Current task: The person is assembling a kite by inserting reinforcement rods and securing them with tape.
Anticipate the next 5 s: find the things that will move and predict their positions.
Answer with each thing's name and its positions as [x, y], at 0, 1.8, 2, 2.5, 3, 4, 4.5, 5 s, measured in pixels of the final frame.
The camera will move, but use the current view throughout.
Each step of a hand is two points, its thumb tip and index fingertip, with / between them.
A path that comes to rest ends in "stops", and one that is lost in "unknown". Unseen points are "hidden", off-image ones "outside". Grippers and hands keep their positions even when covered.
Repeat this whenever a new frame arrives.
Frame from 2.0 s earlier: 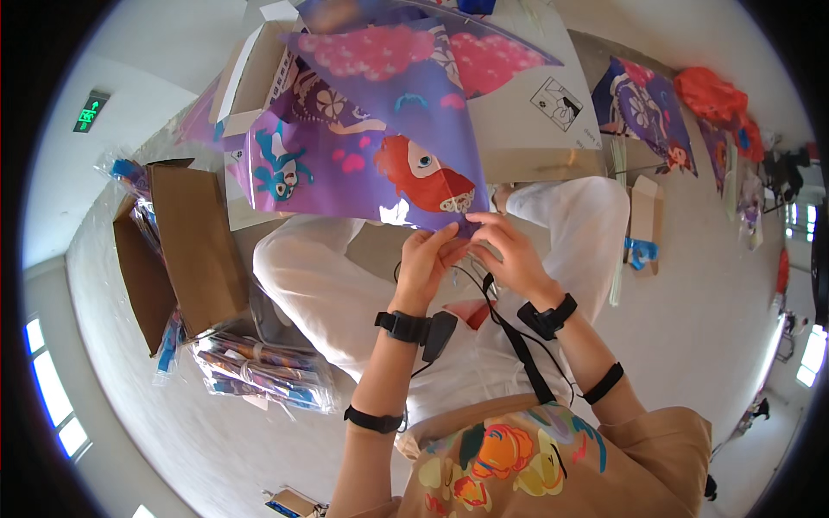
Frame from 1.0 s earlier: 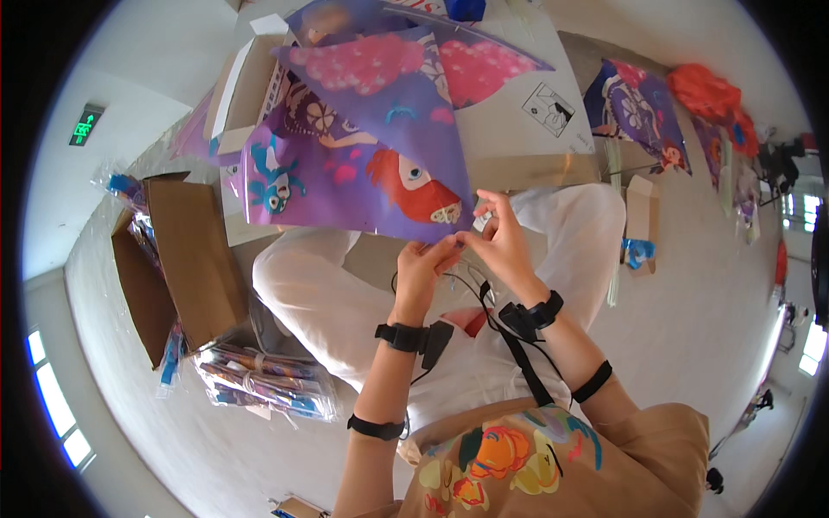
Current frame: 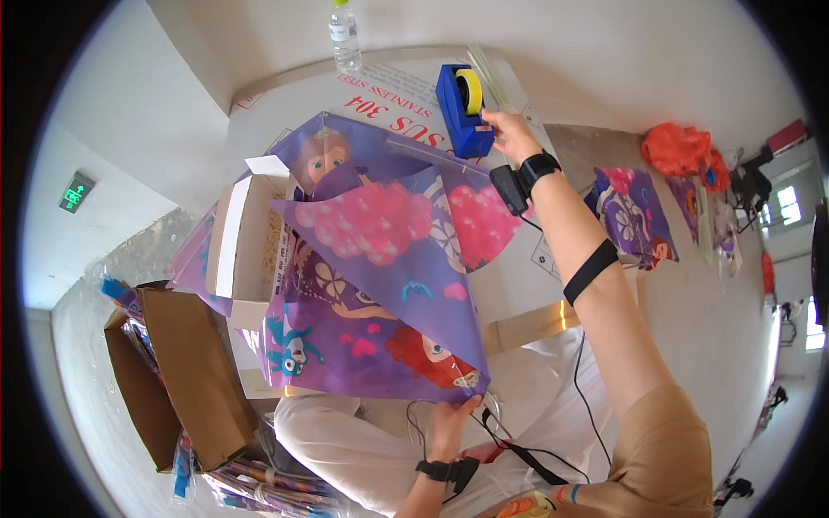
purple princess kite sheet: [378, 295] [378, 312] [379, 312] [380, 310] [379, 313] [378, 316] [378, 313] [381, 326]
piece of clear tape: [482, 114] [476, 403] [476, 403] [476, 403] [473, 405] [473, 404] [472, 397] hidden
left hand: [478, 397]/[474, 394] [457, 386]/[466, 387] [459, 387]/[468, 387] [472, 389]/[474, 385] [470, 387]/[469, 387] [468, 388]/[469, 399] [465, 387]/[467, 395] [408, 392]/[408, 392]
right hand: [479, 110]/[480, 114] [483, 398]/[500, 386] [481, 397]/[500, 387] [481, 399]/[498, 389] [503, 402]/[496, 402] [486, 402]/[477, 408] [478, 393]/[481, 402] [489, 404]/[490, 406]

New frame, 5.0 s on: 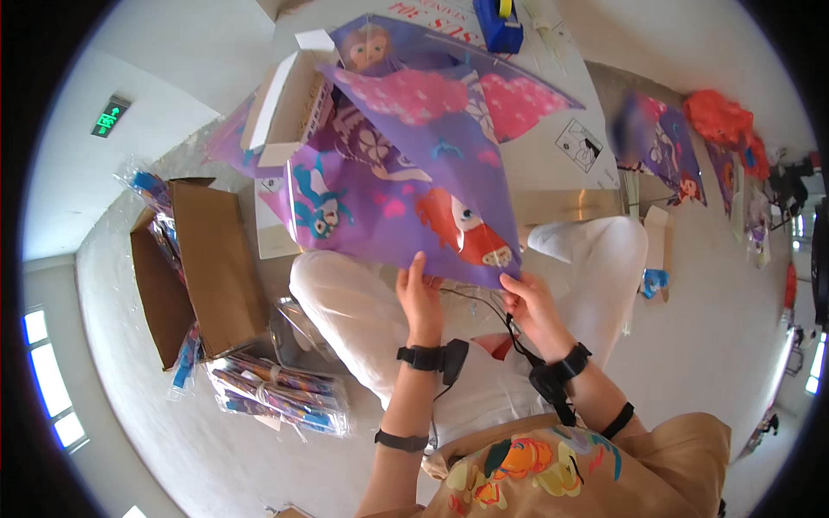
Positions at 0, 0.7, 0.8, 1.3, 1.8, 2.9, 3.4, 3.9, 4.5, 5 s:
purple princess kite sheet: [404, 181] [473, 258] [489, 267] [490, 277] [466, 262] [472, 176] [489, 179] [484, 174] [464, 140] [459, 134]
left hand: [423, 255]/[423, 256] [533, 380]/[538, 364] [544, 392]/[550, 379] [464, 373]/[458, 337] [314, 303]/[332, 262] [375, 106]/[361, 102] [382, 202]/[347, 173] [313, 182]/[306, 187] [472, 178]/[472, 140] [482, 160]/[460, 134]
right hand: [504, 276]/[505, 281] [502, 256]/[479, 256] [511, 247]/[489, 249] [535, 244]/[500, 243] [601, 241]/[605, 259] [582, 109]/[564, 105] [604, 120]/[587, 111] [525, 190]/[535, 162] [500, 157]/[510, 132] [530, 103]/[536, 99]

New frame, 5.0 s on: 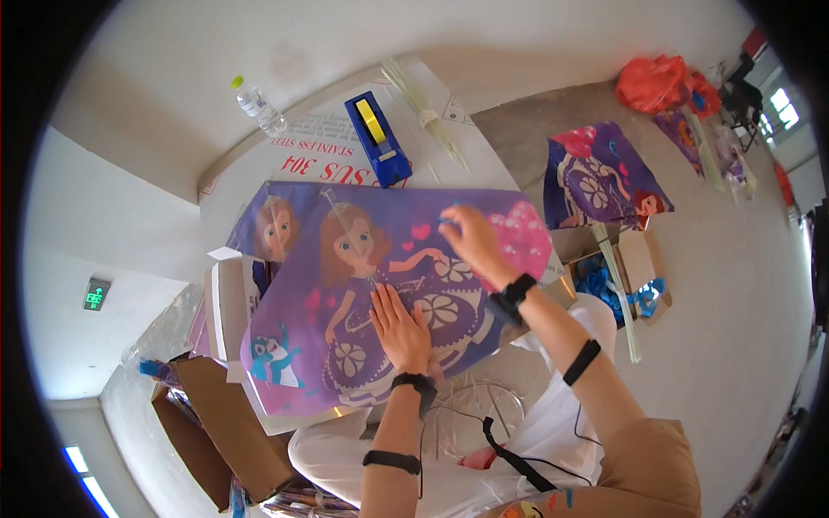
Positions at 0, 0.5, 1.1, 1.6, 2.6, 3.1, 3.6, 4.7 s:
thin white kite rod: hidden hidden hidden [493, 309] [593, 311] [633, 311] [642, 309] hidden
left hand: [416, 304]/[387, 286] [422, 306]/[395, 288] [423, 304]/[396, 286] [420, 333]/[406, 314] [284, 368]/[288, 352] [269, 295]/[267, 284] [266, 289]/[268, 290] [249, 375]/[251, 367]
right hand: [442, 225]/[448, 216] [466, 150]/[472, 147] [479, 158]/[481, 164] [512, 403]/[513, 406] [548, 370]/[540, 364] [618, 334]/[611, 326] [624, 336]/[616, 327] [599, 369]/[588, 370]

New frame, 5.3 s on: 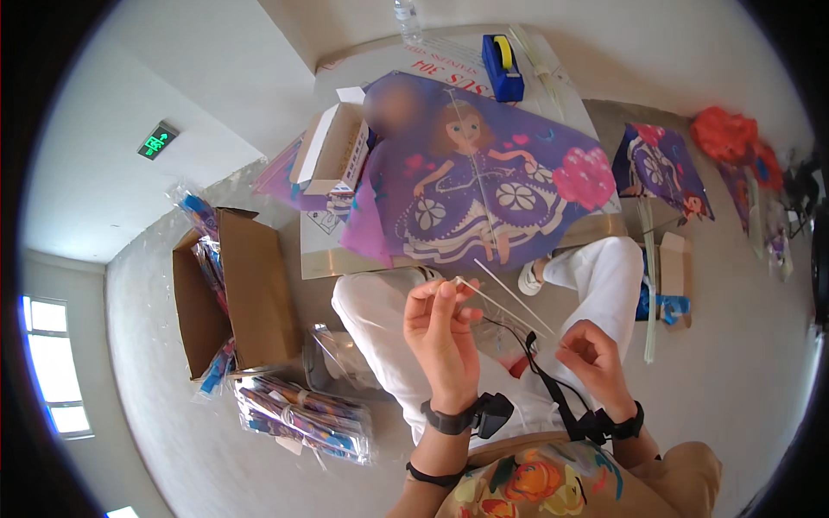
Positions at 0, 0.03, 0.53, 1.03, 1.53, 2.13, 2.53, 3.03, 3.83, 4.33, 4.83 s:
thin white kite rod: [512, 315] [513, 316] [507, 311] [508, 310] [514, 309] [515, 312] [512, 310] [508, 290] [510, 339] stops
thin white kite rod: [521, 303] [520, 304] [519, 305] [519, 305] [522, 306] [519, 313] [518, 310] [515, 284] [512, 316] stops
small white rod connector: [459, 280] [459, 281] [453, 275] [456, 272] [464, 273] [454, 273] [453, 274] [521, 297] hidden hidden hidden
left hand: [441, 289]/[441, 285] [440, 288]/[441, 285] [435, 282]/[442, 283] [439, 278]/[444, 279] [447, 280]/[440, 279] [440, 277]/[431, 279] [438, 279]/[432, 280] [498, 293]/[488, 293] [445, 285]/[450, 275] [453, 285]/[451, 277] [456, 285]/[454, 277]
right hand: [558, 354]/[562, 348] [557, 355]/[562, 349] [557, 351]/[564, 348] [560, 348]/[567, 347] [564, 349]/[572, 347] [573, 350]/[582, 348] [572, 348]/[580, 346] [563, 334]/[570, 332] [564, 354]/[568, 356] stops

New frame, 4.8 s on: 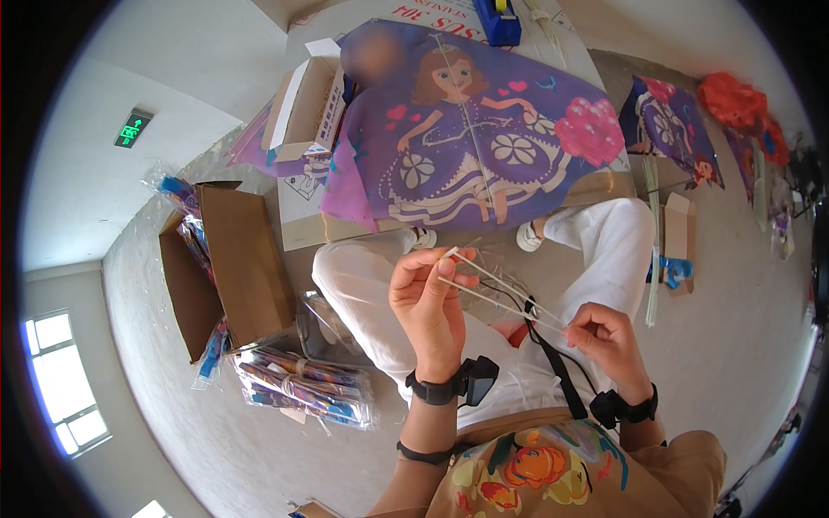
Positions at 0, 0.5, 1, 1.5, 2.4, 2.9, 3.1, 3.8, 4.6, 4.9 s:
purple princess kite sheet: [473, 135] [473, 135] [473, 135] [473, 135] [473, 135] [473, 135] [473, 135] [473, 135] [480, 160] [476, 161]
thin white kite rod: [508, 310] [512, 309] [509, 307] [509, 308] [506, 304] [456, 202] [448, 185] [579, 122] [559, 133] [559, 130]
thin white kite rod: [516, 293] [519, 299] [516, 301] [518, 302] [515, 288] [467, 191] [456, 174] [438, 138] [419, 155] [419, 155]
small white rod connector: [451, 253] [460, 260] [454, 264] [456, 264] [486, 262] [456, 193] [440, 175] [398, 123] hidden hidden
left hand: [442, 262]/[440, 253] [454, 268]/[447, 263] [449, 271]/[441, 264] [451, 273]/[441, 265] [476, 273]/[472, 262] [485, 234]/[481, 215] [468, 200]/[467, 192] [459, 147]/[440, 119] [521, 160]/[522, 134] [524, 124]/[520, 97]
right hand: [568, 334]/[572, 335] [569, 334]/[572, 344] [564, 338]/[563, 347] [564, 338]/[567, 350] [562, 332]/[563, 346] [502, 218]/[508, 229] [488, 194]/[495, 200] [598, 124]/[595, 121] [569, 135]/[570, 132] [570, 140]/[569, 130]

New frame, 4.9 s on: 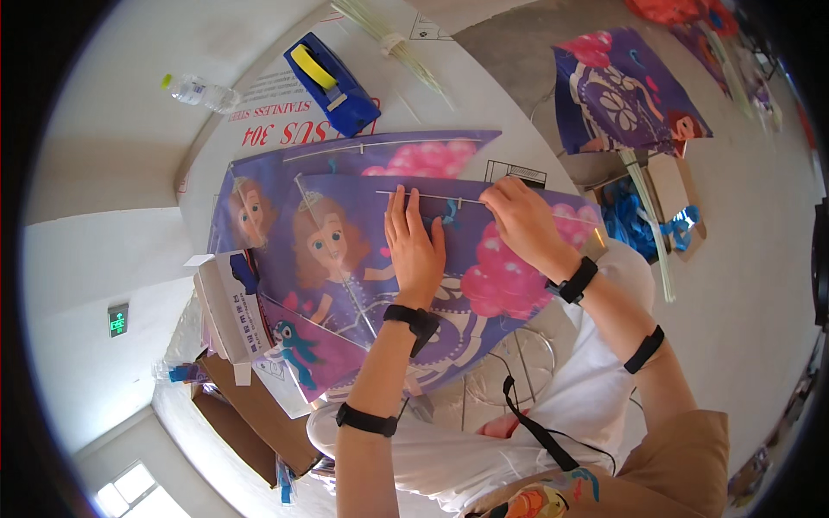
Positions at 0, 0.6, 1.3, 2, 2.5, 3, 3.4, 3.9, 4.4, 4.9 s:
thin white kite rod: [482, 202] [485, 196] [483, 193] [499, 194] [494, 191] [490, 192] [496, 191] [486, 202] stops
small white rod connector: [460, 203] [464, 195] [484, 196] [509, 198] hidden hidden hidden [492, 211] stops
right hand: [500, 211]/[493, 203] [509, 204]/[501, 196] [473, 203]/[478, 191] [507, 205]/[516, 196] [493, 203]/[499, 194] [495, 202]/[501, 193] [497, 203]/[503, 194] [526, 293]/[533, 259] [499, 295]/[514, 251] [497, 276]/[511, 237]

